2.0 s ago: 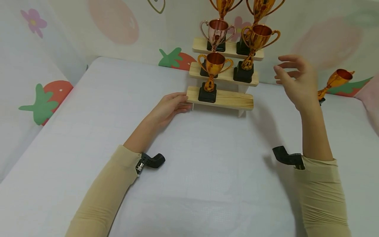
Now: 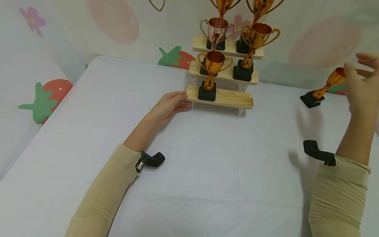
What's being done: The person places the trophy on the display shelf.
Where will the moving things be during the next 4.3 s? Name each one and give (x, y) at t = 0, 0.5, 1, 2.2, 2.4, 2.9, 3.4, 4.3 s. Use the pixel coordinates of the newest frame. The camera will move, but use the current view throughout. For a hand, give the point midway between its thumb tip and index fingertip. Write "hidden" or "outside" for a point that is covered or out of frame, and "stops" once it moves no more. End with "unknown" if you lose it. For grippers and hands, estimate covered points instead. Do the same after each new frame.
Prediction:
small orange-gold trophy with black base: (327, 87) (327, 87) (327, 87) (325, 87) (325, 88) (323, 88) (312, 87) (297, 83)
right hand: (340, 60) (340, 65) (336, 70) (327, 75) (325, 77) (320, 76) (308, 76) (294, 73)

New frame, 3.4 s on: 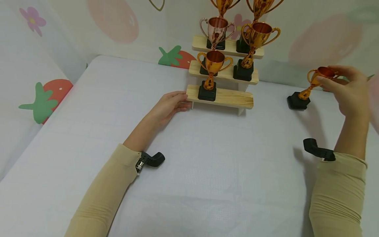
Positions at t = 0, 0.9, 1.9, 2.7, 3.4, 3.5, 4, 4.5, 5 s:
small orange-gold trophy with black base: (312, 87) (297, 83) (289, 80) (274, 80) (257, 81) (256, 80) (250, 81) (247, 81) (247, 81)
right hand: (309, 75) (295, 73) (288, 68) (274, 67) (258, 68) (256, 67) (251, 67) (247, 68) (246, 68)

